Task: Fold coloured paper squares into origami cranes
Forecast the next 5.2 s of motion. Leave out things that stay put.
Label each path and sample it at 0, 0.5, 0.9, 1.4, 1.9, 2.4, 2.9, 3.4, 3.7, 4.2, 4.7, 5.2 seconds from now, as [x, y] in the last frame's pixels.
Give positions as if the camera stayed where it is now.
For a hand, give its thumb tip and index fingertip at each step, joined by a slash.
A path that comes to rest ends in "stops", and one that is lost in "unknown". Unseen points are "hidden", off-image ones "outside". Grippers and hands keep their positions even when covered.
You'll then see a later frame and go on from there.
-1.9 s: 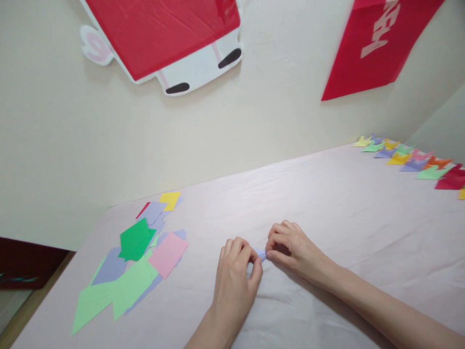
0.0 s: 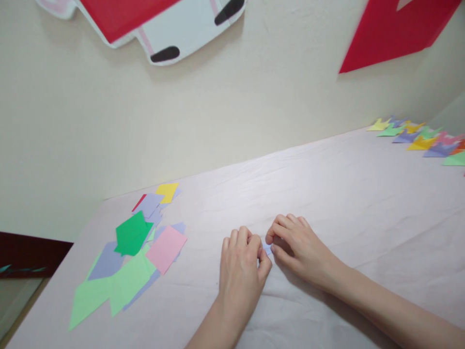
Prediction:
small folded lavender origami paper: [267, 248] [265, 249] [266, 251] [265, 252] [263, 252] [262, 237] [260, 235] [261, 237] [263, 234] [272, 232] [271, 233] [265, 242]
left hand: [255, 251]/[261, 253] [255, 253]/[262, 251] [255, 256]/[263, 251] [257, 255]/[265, 252] [252, 262]/[262, 248] [256, 227]/[257, 235] [266, 232]/[265, 229] [264, 242]/[260, 220] [264, 242]/[266, 228] [268, 236]/[267, 239] [265, 236]/[263, 240] [259, 242]/[267, 236]
right hand: [279, 245]/[270, 246] [271, 249]/[270, 247] [283, 246]/[269, 247] [278, 248]/[270, 248] [284, 248]/[270, 249] [265, 234]/[271, 245] [266, 234]/[272, 241] [269, 235]/[274, 241] [270, 236]/[277, 240] [271, 237]/[268, 230] [274, 233]/[274, 234] [270, 230]/[270, 234]

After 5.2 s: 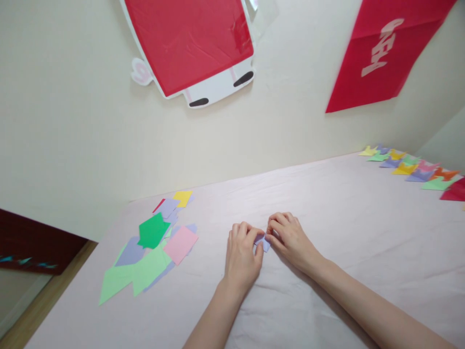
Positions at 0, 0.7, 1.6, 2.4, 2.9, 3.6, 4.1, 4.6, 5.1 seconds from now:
small folded lavender origami paper: [264, 243] [263, 243] [267, 240] [264, 241] [263, 239] [263, 237] [263, 237] [263, 226] [264, 228]
left hand: [258, 243]/[265, 238] [258, 245]/[266, 241] [266, 238]/[264, 238] [260, 231]/[265, 235] [258, 228]/[263, 233] [263, 231]/[263, 232] [262, 225]/[262, 225] [267, 228]/[262, 217] [271, 231]/[271, 230]
right hand: [268, 233]/[268, 237] [271, 238]/[267, 243] [271, 232]/[268, 236] [265, 231]/[269, 234] [266, 232]/[266, 232] [264, 231]/[267, 233] [263, 227]/[268, 231] [267, 222]/[268, 226] [269, 226]/[262, 226]

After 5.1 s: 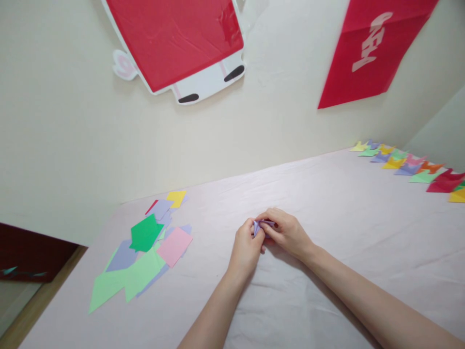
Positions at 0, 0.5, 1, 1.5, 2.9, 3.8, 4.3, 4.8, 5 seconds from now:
left hand: [265, 229]/[266, 228] [267, 227]/[263, 230] [263, 222]/[261, 231] [259, 219]/[257, 228] [263, 222]/[262, 230] [267, 226]/[265, 232] [263, 225]/[264, 232] [261, 225]/[263, 229] [262, 224]/[263, 229]
right hand: [264, 224]/[257, 224] [261, 225]/[257, 229] [262, 218]/[265, 224] [265, 214]/[270, 224] [265, 213]/[273, 226] [263, 219]/[267, 226] [265, 215]/[272, 228] stops

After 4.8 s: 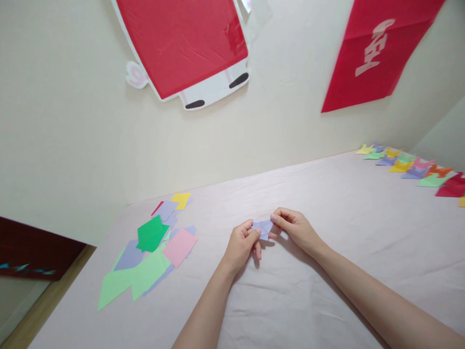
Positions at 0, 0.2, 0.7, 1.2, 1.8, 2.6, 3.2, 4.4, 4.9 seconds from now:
small folded lavender origami paper: [263, 229] [263, 230] [265, 228] [264, 226] [265, 227] [261, 238] [256, 241] [262, 239] [262, 241]
left hand: [265, 227]/[267, 231] [266, 226]/[266, 231] [268, 227]/[266, 233] [267, 226]/[266, 235] [269, 226]/[267, 232] [257, 246]/[267, 237] [259, 245]/[264, 241] [255, 233]/[259, 237] [257, 230]/[260, 235]
right hand: [270, 216]/[277, 227] [269, 217]/[276, 228] [271, 213]/[278, 226] [265, 224]/[272, 231] [269, 216]/[277, 231] [273, 233]/[267, 231] [266, 238]/[261, 242] [263, 230]/[263, 235] [263, 234]/[263, 234]

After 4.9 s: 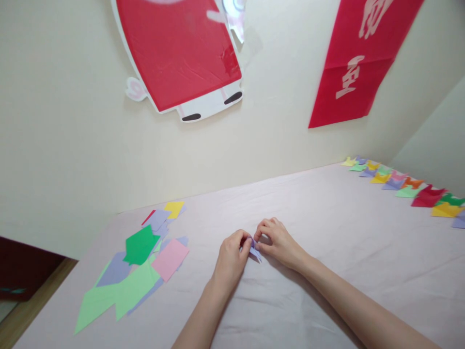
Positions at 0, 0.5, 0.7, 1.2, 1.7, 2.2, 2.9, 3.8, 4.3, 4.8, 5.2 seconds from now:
small folded lavender origami paper: [255, 251] [253, 250] [256, 252] [255, 252] [255, 252] [256, 251] [255, 231] [260, 236] [256, 235] stops
left hand: [250, 240]/[253, 246] [254, 246]/[255, 244] [252, 241]/[254, 245] [253, 240]/[254, 245] [250, 241]/[254, 241] [254, 242]/[254, 244] [263, 235]/[265, 233] [261, 233]/[265, 242] [256, 231]/[256, 243] [256, 231]/[256, 246] [261, 234]/[259, 245]
right hand: [256, 244]/[256, 244] [256, 243]/[256, 244] [254, 242]/[256, 244] [254, 243]/[256, 245] [253, 240]/[255, 245] [253, 241]/[256, 245] [261, 231]/[261, 233] [259, 237]/[254, 231] [260, 228]/[263, 235] [262, 224]/[262, 228] [259, 230]/[267, 239]

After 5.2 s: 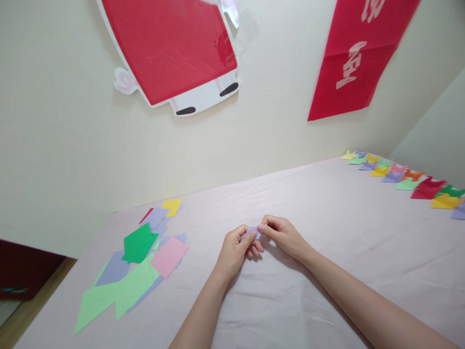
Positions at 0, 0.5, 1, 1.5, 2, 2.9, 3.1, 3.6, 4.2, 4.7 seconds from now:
left hand: [260, 230]/[259, 241] [261, 232]/[259, 245] [256, 240]/[254, 246] [255, 236]/[248, 227] [255, 234]/[246, 231] [254, 233]/[246, 230] [256, 234]/[247, 231] [251, 232]/[251, 235] [253, 236]/[252, 235] [250, 232]/[249, 235]
right hand: [258, 226]/[266, 235] [258, 227]/[267, 236] [256, 239]/[253, 240] [258, 231]/[254, 228] [261, 229]/[258, 232] [258, 231]/[255, 233] [257, 229]/[256, 231] stops

